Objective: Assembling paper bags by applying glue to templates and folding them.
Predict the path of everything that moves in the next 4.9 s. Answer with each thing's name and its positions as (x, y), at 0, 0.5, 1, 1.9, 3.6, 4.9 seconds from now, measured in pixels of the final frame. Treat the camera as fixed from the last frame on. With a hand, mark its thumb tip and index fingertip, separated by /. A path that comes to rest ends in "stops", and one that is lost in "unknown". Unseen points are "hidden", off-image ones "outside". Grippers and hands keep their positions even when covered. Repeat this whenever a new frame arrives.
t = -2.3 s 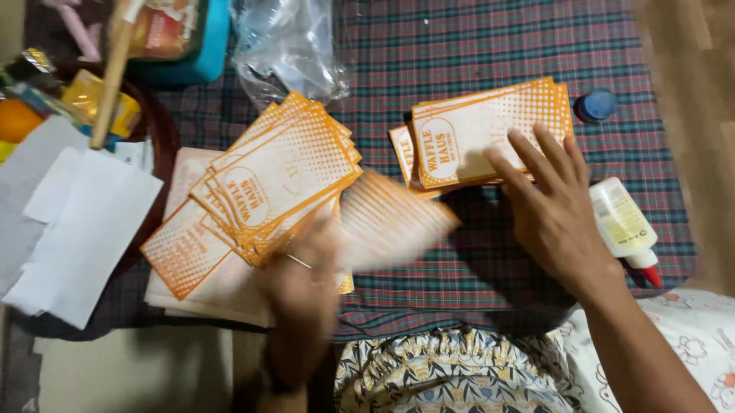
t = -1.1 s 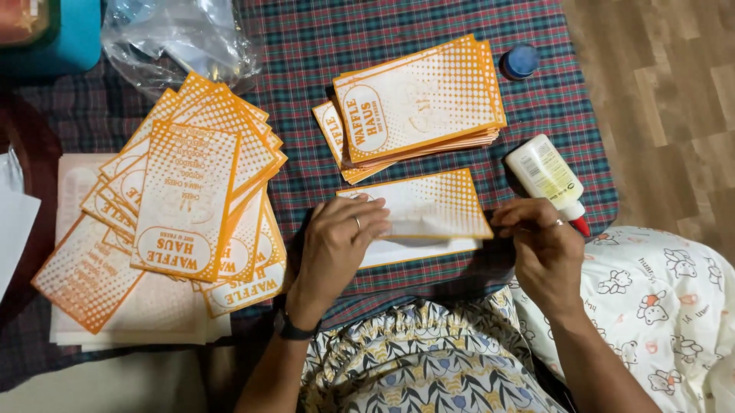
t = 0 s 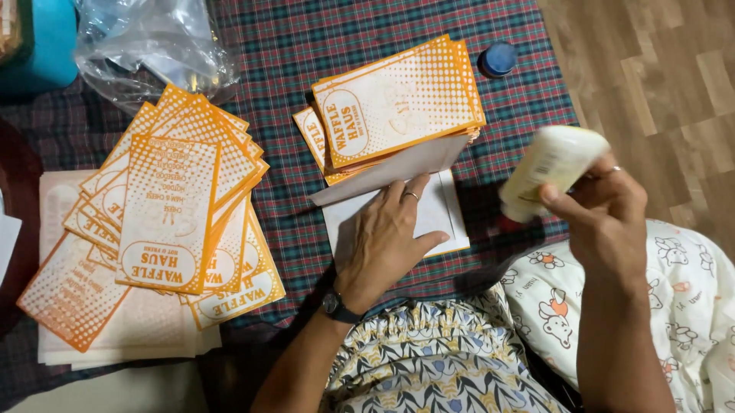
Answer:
white glue bottle with red nozzle: (551, 172) (522, 193) (522, 191) (499, 240) (536, 161) (536, 161)
orange and white Waffle Haus paper bag: (394, 201) (390, 198) (391, 198) (386, 191) (405, 215) (390, 216)
left hand: (447, 239)/(427, 171) (454, 257)/(427, 175) (450, 274)/(425, 175) (418, 234)/(426, 184) (354, 296)/(352, 284) (405, 230)/(404, 211)
right hand: (543, 193)/(589, 189) (514, 211)/(536, 193) (516, 211)/(539, 189) (500, 262)/(514, 245) (534, 175)/(545, 170) (409, 256)/(405, 188)

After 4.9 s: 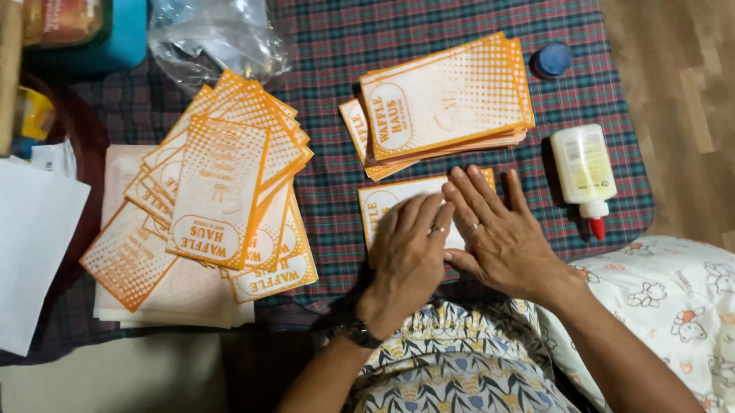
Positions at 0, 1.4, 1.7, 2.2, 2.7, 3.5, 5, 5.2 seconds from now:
white glue bottle with red nozzle: (583, 172) (583, 172) (583, 172) (583, 172) (583, 172) (580, 167) (536, 233) (476, 244)
orange and white Waffle Haus paper bag: (427, 212) (279, 196) (215, 140) stops
orange and white Waffle Haus paper bag: (441, 96) (444, 181) (436, 208) (435, 203) (428, 204) (423, 179) (419, 175) (421, 171)
left hand: (440, 228)/(441, 208) (241, 213)/(247, 194) (292, 184)/(252, 156) (439, 254)/(438, 226) (483, 256)/(478, 236) (475, 233)/(456, 166) (455, 205)/(456, 173) (450, 193)/(452, 177)
right hand: (442, 254)/(444, 186) (473, 209)/(457, 197) (488, 225)/(473, 210) (521, 219)/(500, 190) (513, 222)/(481, 187) (583, 187)/(623, 164) (542, 256)/(563, 237) (474, 258)/(498, 231)

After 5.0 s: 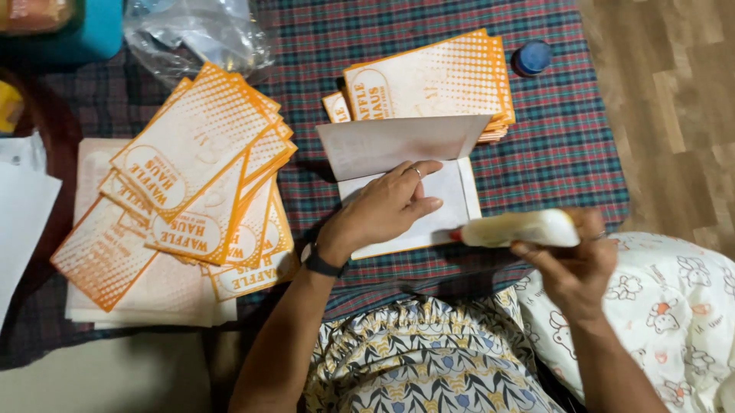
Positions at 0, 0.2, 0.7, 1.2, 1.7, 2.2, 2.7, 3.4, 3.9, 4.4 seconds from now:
white glue bottle with red nozzle: (517, 229) (459, 242) (511, 199) (560, 170) stops
orange and white Waffle Haus paper bag: (402, 172) (404, 168) (400, 172) (417, 207) (411, 205) (414, 207) (409, 210) (415, 205) (191, 128) (205, 143)
orange and white Waffle Haus paper bag: (421, 80) (421, 80) (421, 80) (421, 80) (421, 80) (421, 80) (421, 80) (427, 84) (428, 199) (431, 202)
left hand: (438, 203)/(439, 171) (433, 190)/(435, 174) (432, 201)/(433, 201) (403, 269)/(405, 278) (384, 260)/(387, 242) (383, 256)/(386, 244) (431, 219)/(429, 198) (461, 276)/(422, 187) (198, 195)/(201, 159) (424, 255)/(424, 225)
right hand: (523, 251)/(543, 233) (457, 255)/(480, 228) (505, 215)/(537, 181) (554, 164)/(562, 168) (471, 245)/(465, 229) (473, 235)/(458, 171) (469, 233)/(454, 167) (470, 137)/(450, 107) (452, 238)/(442, 214) (550, 190)/(575, 162)

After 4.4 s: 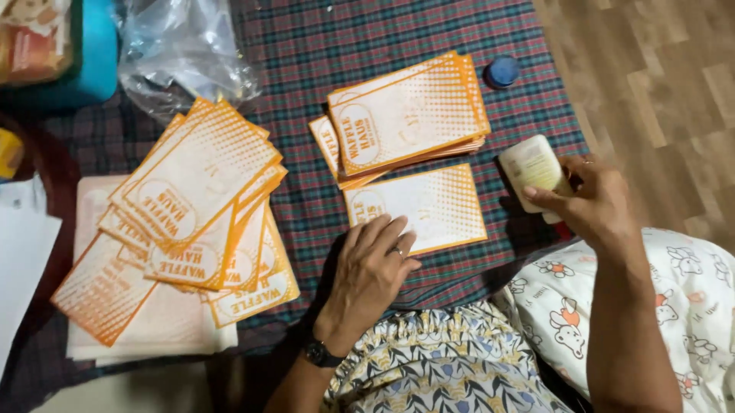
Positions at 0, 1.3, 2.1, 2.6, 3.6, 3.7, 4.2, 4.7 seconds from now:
white glue bottle with red nozzle: (536, 176) (533, 186) (529, 199) (553, 211) (402, 243) (398, 245) (546, 169) (541, 166)
orange and white Waffle Haus paper bag: (416, 211) (408, 209) (400, 190) (403, 189) (398, 177) (394, 176) (409, 206) (405, 208)
left hand: (415, 262)/(411, 233) (444, 237)/(444, 233) (448, 238)/(433, 183) (455, 244)/(435, 183) (412, 191)/(421, 196) (412, 191)/(416, 205) (446, 275)/(445, 260) (377, 263)/(377, 249)
right hand: (529, 191)/(550, 163) (525, 200)/(550, 183) (524, 212)/(540, 189) (553, 228)/(575, 213) (396, 259)/(413, 231) (400, 259)/(416, 230) (551, 154)/(569, 134) (473, 241)/(465, 227)

